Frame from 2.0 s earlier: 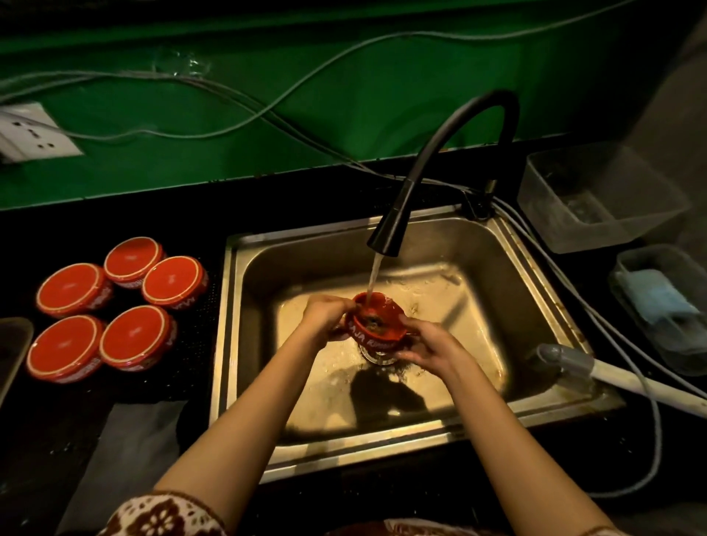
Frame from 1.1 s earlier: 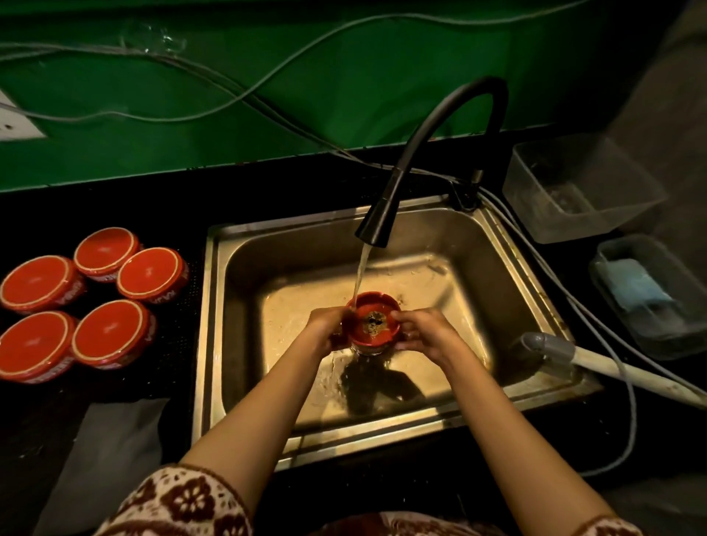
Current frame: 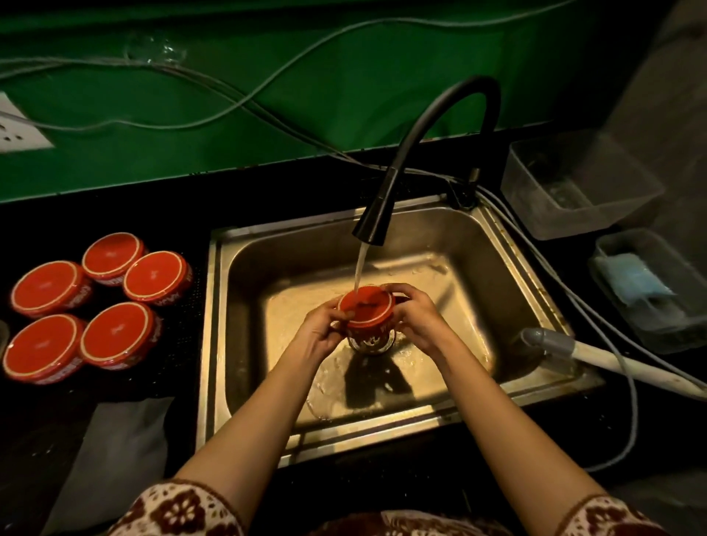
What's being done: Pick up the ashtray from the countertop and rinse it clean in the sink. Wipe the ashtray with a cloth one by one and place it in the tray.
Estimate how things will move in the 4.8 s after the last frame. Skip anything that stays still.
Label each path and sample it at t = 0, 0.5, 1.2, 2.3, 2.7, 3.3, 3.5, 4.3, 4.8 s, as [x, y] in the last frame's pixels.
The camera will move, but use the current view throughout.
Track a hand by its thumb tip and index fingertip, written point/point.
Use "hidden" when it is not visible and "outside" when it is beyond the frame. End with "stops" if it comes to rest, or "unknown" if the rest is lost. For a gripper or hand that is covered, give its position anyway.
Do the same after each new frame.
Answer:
red ashtray: [366, 312] [323, 318] [370, 310] [369, 306] [350, 313] [165, 389] [69, 416] [21, 432] [0, 438]
left hand: [351, 324]/[358, 300] [315, 328]/[312, 307] [352, 315]/[356, 300] [351, 314]/[352, 305] [335, 323]/[333, 317] [156, 388]/[153, 390] [63, 417]/[65, 408] [19, 437]/[20, 444] [103, 439]/[93, 391]
right hand: [394, 320]/[382, 291] [336, 306]/[334, 294] [419, 255]/[408, 247] [464, 193]/[459, 184] [401, 272]/[398, 280] [214, 368]/[194, 375] [117, 382]/[100, 398] [55, 407]/[64, 387] [136, 429]/[150, 388]

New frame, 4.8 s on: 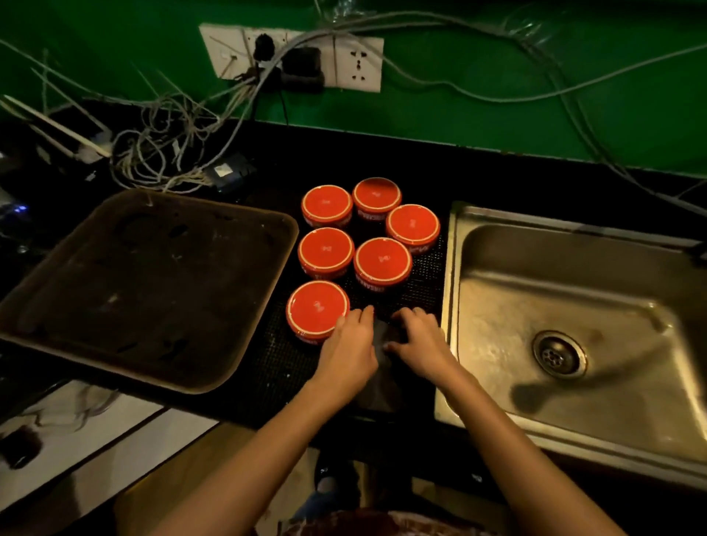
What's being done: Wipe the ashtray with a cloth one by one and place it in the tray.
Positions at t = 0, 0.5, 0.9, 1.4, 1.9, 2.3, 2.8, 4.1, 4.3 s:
red ashtray: [382, 263] [382, 263] [384, 262] [384, 262] [389, 274] [385, 280] [385, 277] [381, 295] [385, 287]
dark grey cloth: [381, 370] [399, 354] [425, 254] [408, 264] [418, 256] [415, 267] [398, 276] [413, 280] [416, 266]
left hand: [373, 343]/[369, 301] [387, 327]/[389, 313] [375, 288]/[369, 235] [388, 294]/[369, 231] [381, 268]/[372, 258] [373, 281]/[383, 268] [369, 278]/[378, 271] [375, 298]/[369, 268] [384, 296]/[375, 266]
right hand: [385, 346]/[395, 317] [410, 336]/[416, 331] [407, 255]/[423, 254] [404, 263]/[412, 258] [416, 249]/[414, 233] [401, 279]/[396, 266] [384, 286]/[381, 266] [403, 280]/[394, 258] [401, 272]/[388, 247]

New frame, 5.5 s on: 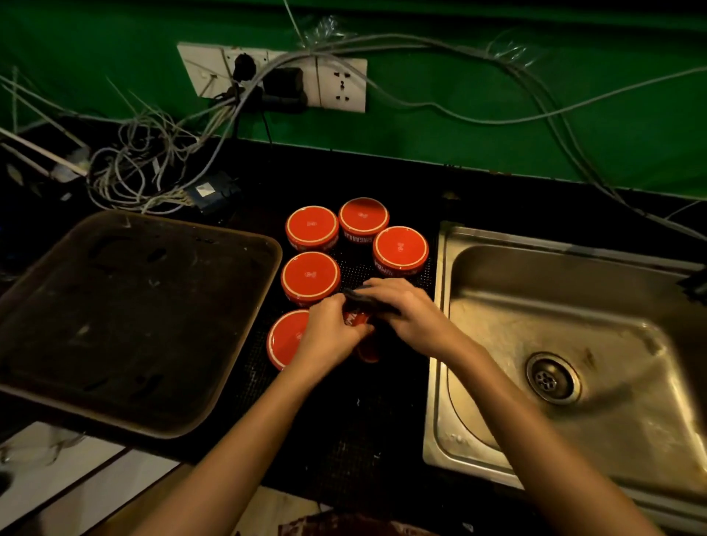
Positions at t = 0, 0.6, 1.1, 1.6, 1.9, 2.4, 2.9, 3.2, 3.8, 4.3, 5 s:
red ashtray: [362, 329] [363, 328] [361, 322] [356, 323] [373, 316] [361, 324] [361, 314] [363, 320] [366, 317] [367, 321] [368, 310]
dark grey cloth: [373, 304] [391, 304] [365, 296] [372, 299] [397, 290] [372, 297] [398, 333] [391, 309] [388, 325] [402, 305] [384, 311]
left hand: [371, 328]/[358, 299] [360, 329]/[348, 304] [360, 311]/[353, 288] [356, 317]/[345, 294] [373, 320]/[358, 302] [359, 317]/[349, 298] [350, 315]/[347, 318] [354, 318]/[343, 308] [344, 333]/[357, 305] [350, 316]/[343, 302] [346, 299]/[356, 285]
right hand: [379, 315]/[355, 287] [385, 314]/[374, 286] [381, 307]/[354, 279] [380, 310]/[363, 279] [397, 297]/[384, 268] [373, 307]/[356, 283] [361, 345]/[363, 305] [388, 306]/[381, 286] [385, 335]/[373, 319] [398, 303]/[404, 277] [359, 349]/[353, 325]

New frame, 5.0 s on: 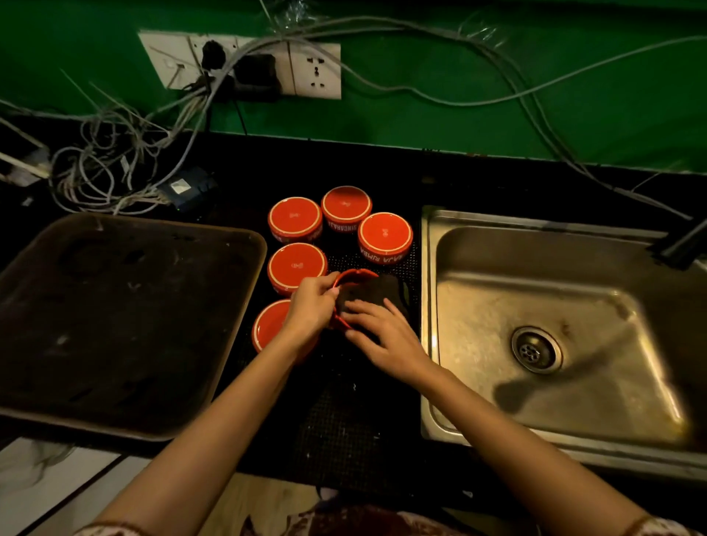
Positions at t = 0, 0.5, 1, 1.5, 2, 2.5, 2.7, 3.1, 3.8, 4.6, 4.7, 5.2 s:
red ashtray: [358, 296] [362, 294] [366, 287] [361, 289] [366, 288] [367, 288] [372, 287] [365, 288] [368, 287] [363, 294] [366, 293] [366, 288]
dark grey cloth: [373, 296] [379, 302] [380, 297] [377, 298] [378, 300] [380, 298] [387, 292] [382, 295] [390, 296] [383, 304] stops
left hand: [336, 287]/[344, 273] [344, 278]/[347, 262] [349, 281]/[349, 279] [345, 273]/[341, 268] [351, 279]/[351, 279] [350, 283]/[353, 282] [355, 279]/[346, 282] [348, 291]/[338, 271] stops
right hand: [351, 335]/[344, 313] [360, 336]/[353, 314] [366, 323]/[362, 308] [356, 329]/[355, 313] [361, 323]/[359, 309] [369, 335]/[359, 309] [383, 329]/[375, 309] [386, 326]/[365, 299] [382, 324]/[364, 301] [370, 332]/[362, 318] [373, 328]/[367, 316] [372, 326]/[365, 312]

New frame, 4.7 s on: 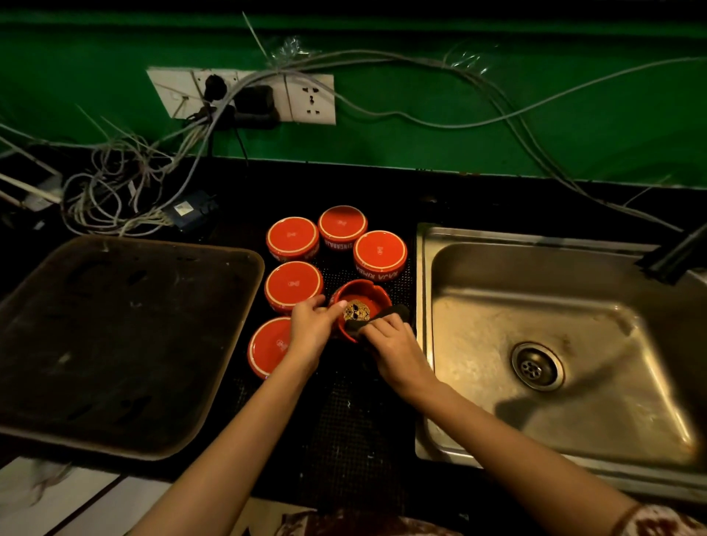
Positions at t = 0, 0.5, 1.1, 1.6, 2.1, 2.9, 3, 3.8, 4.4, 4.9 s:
red ashtray: [360, 309] [360, 305] [361, 306] [321, 297] [246, 302] [81, 277] stops
red ashtray: [380, 254] [380, 254] [380, 254] [380, 254] [380, 254] [380, 254] [380, 254] [380, 254] [379, 254] [365, 264]
dark grey cloth: [378, 319] [377, 317] [380, 311] [382, 306] [384, 343] stops
left hand: [344, 307]/[331, 300] [343, 304]/[340, 303] [345, 302]/[346, 293] [299, 292]/[292, 281] [213, 311]/[213, 305] [49, 292]/[58, 295] [48, 289]/[61, 292] [255, 246]/[259, 234] [375, 260]/[362, 258] [359, 269]/[352, 252]
right hand: [367, 345]/[361, 333] [367, 342]/[359, 329] [373, 344]/[369, 333] [389, 325]/[381, 306] [267, 277]/[266, 275] [123, 271]/[130, 255] [123, 270]/[132, 251] [283, 242]/[283, 235] [394, 256]/[399, 246] [379, 266]/[380, 262]

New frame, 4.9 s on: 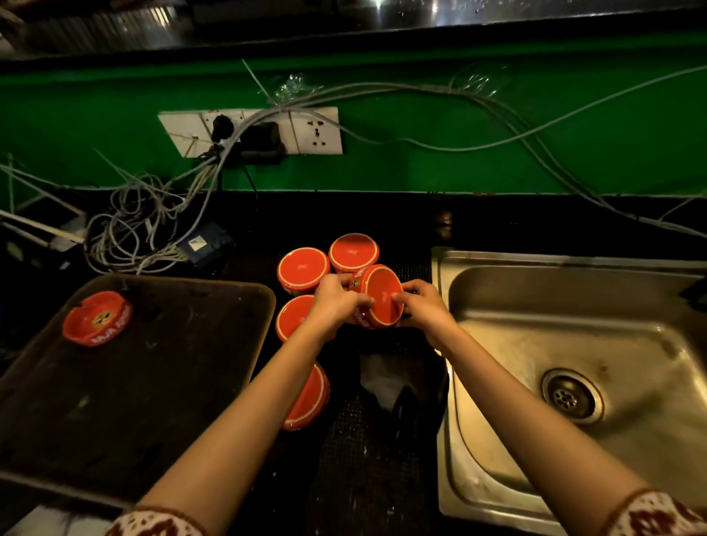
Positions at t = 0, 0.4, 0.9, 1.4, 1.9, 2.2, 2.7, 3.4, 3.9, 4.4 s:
red ashtray: [378, 296] [351, 324] [350, 346] [355, 342] [343, 355] [352, 346] [349, 349] [353, 346] [362, 353] [362, 363]
dark grey cloth: [400, 389] [404, 375] [374, 352] [359, 348] [355, 345] [365, 352] [363, 345] [369, 351] [387, 323] [378, 342]
left hand: [370, 305]/[363, 285] [349, 330]/[337, 307] [355, 348]/[354, 337] [336, 361]/[349, 342] [339, 358]/[349, 344] [334, 362]/[349, 343] [340, 351]/[348, 338] [342, 348]/[351, 338] [357, 354]/[352, 333] [362, 369]/[350, 350]
right hand: [392, 298]/[393, 293] [367, 375]/[384, 346] [373, 330]/[372, 319] [357, 347]/[357, 320] [351, 340]/[349, 314] [346, 356]/[355, 327] [359, 335]/[367, 310] [361, 348]/[367, 319] [386, 300]/[381, 279] [374, 339]/[364, 326]

